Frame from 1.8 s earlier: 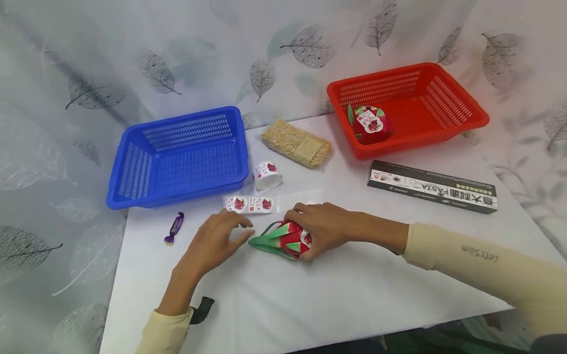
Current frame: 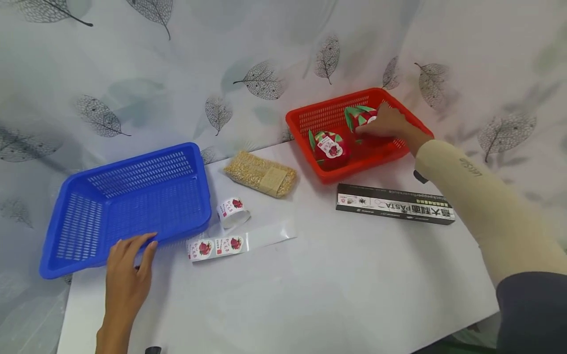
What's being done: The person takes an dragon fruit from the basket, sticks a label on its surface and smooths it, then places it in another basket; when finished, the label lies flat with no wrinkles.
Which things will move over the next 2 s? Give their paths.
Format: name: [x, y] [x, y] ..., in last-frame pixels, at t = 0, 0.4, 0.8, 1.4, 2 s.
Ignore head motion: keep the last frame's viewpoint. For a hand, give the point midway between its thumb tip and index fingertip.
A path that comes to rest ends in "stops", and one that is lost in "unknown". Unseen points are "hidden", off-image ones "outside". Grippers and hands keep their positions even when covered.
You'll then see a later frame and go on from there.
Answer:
red and green dragon fruit with label: [367, 123] [365, 131] stops
right hand: [371, 119] [369, 128] [369, 132] stops

